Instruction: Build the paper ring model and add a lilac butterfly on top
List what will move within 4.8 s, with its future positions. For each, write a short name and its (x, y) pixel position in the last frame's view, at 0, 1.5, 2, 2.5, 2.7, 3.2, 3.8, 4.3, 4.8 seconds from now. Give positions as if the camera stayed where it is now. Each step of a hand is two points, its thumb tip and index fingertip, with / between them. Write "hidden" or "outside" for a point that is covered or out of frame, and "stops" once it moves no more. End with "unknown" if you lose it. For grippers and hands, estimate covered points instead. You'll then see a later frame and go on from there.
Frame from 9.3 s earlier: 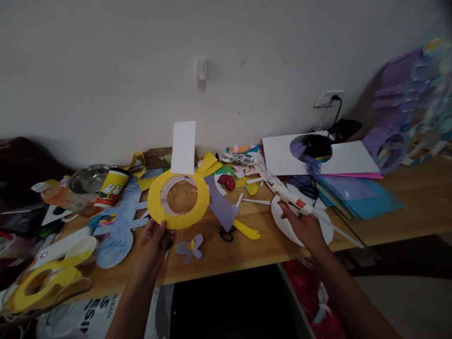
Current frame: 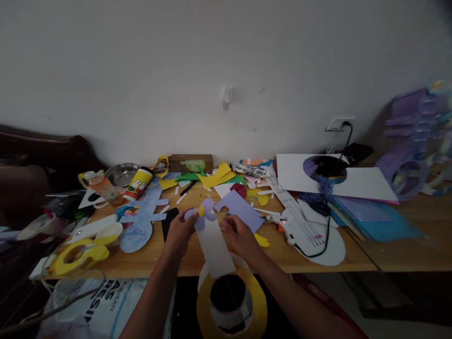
yellow and white paper ring model: (227, 282) (230, 280) (229, 278) (228, 277) (228, 277) (187, 245) (199, 227) (205, 221) (205, 221)
lilac paper butterfly: (201, 213) (208, 209) (208, 208) (209, 209) (210, 209) (165, 181) (191, 179) (195, 176) (195, 176)
black-handled scissors: (235, 235) (235, 235) (235, 235) (235, 235) (235, 235) (235, 235) (238, 244) (250, 258) (250, 258)
lilac paper sheet: (241, 210) (241, 210) (241, 210) (241, 210) (241, 210) (241, 210) (241, 210) (240, 205) (242, 177)
left hand: (199, 212)/(196, 210) (208, 209)/(198, 204) (209, 209)/(197, 202) (210, 236)/(203, 227) (216, 275)/(214, 261) (167, 254)/(164, 244) (182, 226)/(182, 222) (181, 215)/(182, 214) (187, 232)/(188, 230)
right hand: (223, 221)/(222, 223) (212, 206)/(218, 210) (212, 207)/(216, 201) (213, 208)/(218, 201) (228, 215)/(229, 212) (261, 240)/(253, 241) (246, 262)/(235, 252) (247, 233)/(244, 227) (264, 180)/(262, 179)

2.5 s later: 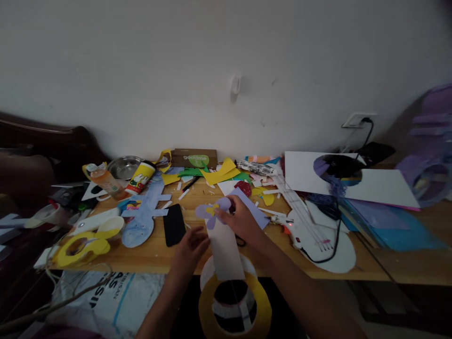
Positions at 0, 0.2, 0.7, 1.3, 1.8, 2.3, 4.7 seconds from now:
yellow and white paper ring model: (232, 286) (231, 284) (188, 246) (201, 227) (207, 221) stops
lilac paper butterfly: (213, 211) (214, 210) (166, 178) (194, 176) (198, 173) stops
black-handled scissors: (238, 236) (238, 236) (238, 236) (241, 244) (254, 260) stops
lilac paper sheet: (252, 207) (252, 207) (252, 207) (252, 207) (245, 205) (249, 176) (241, 175)
white rectangular card piece: hidden hidden (230, 184) (230, 184) (230, 184) (230, 184) (221, 184)
left hand: (213, 237)/(206, 227) (218, 278)/(216, 262) (167, 253)/(164, 241) (184, 224)/(184, 219) (183, 212)/(183, 210) (188, 230)/(189, 227) (181, 243)/(184, 238)
right hand: (217, 208)/(222, 200) (233, 217)/(234, 212) (266, 243)/(257, 243) (249, 263)/(237, 252) (251, 234)/(247, 227) (272, 180)/(269, 178) (223, 198)/(225, 194)

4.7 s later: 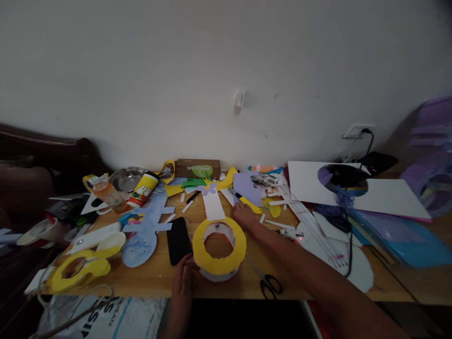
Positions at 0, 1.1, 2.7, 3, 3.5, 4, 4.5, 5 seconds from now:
yellow and white paper ring model: (218, 240) (219, 258) (211, 220) stops
lilac paper butterfly: (208, 187) (211, 178) (207, 182) stops
white rectangular card piece: (229, 197) (225, 212) (206, 201) (203, 199) (211, 197) (213, 198) (226, 191) (273, 240)
left hand: (189, 263)/(190, 255) (201, 300)/(200, 289) unknown
right hand: (230, 211)/(232, 206) (245, 197)/(240, 193) (220, 195)/(217, 193) (217, 194)/(215, 193) (217, 198)/(219, 195) (220, 195)/(221, 198) (234, 188)/(232, 192) (279, 242)/(273, 244)

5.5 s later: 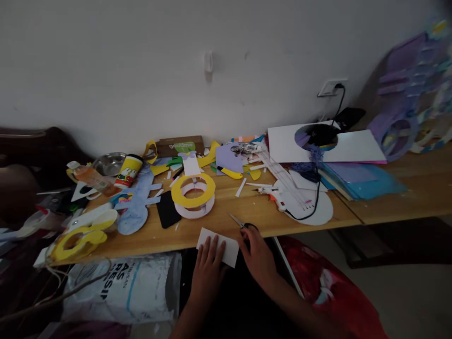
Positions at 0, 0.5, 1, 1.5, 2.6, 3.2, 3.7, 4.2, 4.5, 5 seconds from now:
yellow utility knife: (231, 173) (231, 173) (231, 173) (227, 164) (232, 233) (233, 234) (233, 233) (243, 243) (256, 263) (235, 236)
white rectangular card piece: (218, 247) (227, 242) (227, 242) (229, 236) (225, 235) (226, 235) (226, 232) (230, 233) (231, 232) (229, 227)
left hand: (220, 262)/(226, 242) (223, 252)/(232, 241) (218, 253)/(227, 241) (232, 260)/(229, 235) (236, 258)/(229, 235) (237, 258)/(229, 235) (237, 258)/(230, 234) (238, 258)/(230, 233) (237, 257)/(230, 232) (236, 249)/(225, 231)
right hand: (237, 237)/(238, 230) (261, 234)/(253, 224) (230, 187)/(230, 182) (230, 172)/(233, 167) (239, 245)/(232, 228) (238, 243)/(232, 227) (237, 253)/(232, 227) (256, 263)/(244, 242) (274, 287)/(257, 259) (247, 253)/(239, 234)

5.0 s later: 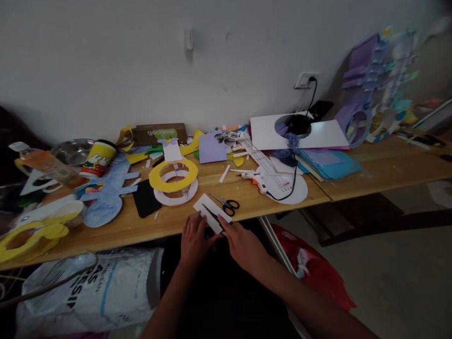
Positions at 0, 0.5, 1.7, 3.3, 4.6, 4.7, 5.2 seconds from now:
yellow utility knife: (218, 220) (211, 218) hidden hidden hidden (216, 247) (221, 287)
white rectangular card piece: (212, 213) (209, 212) (211, 212) (206, 278) (172, 235) (180, 235) (194, 249)
left hand: (219, 234)/(208, 217) (217, 236)/(206, 217) (217, 231)/(208, 217) (210, 278)/(210, 269) (168, 237)/(169, 232) (176, 235)/(177, 230) (192, 249)/(198, 233)
right hand: (229, 235)/(221, 217) (218, 230)/(212, 212) (283, 279)/(266, 258) (221, 269)/(215, 273) unknown

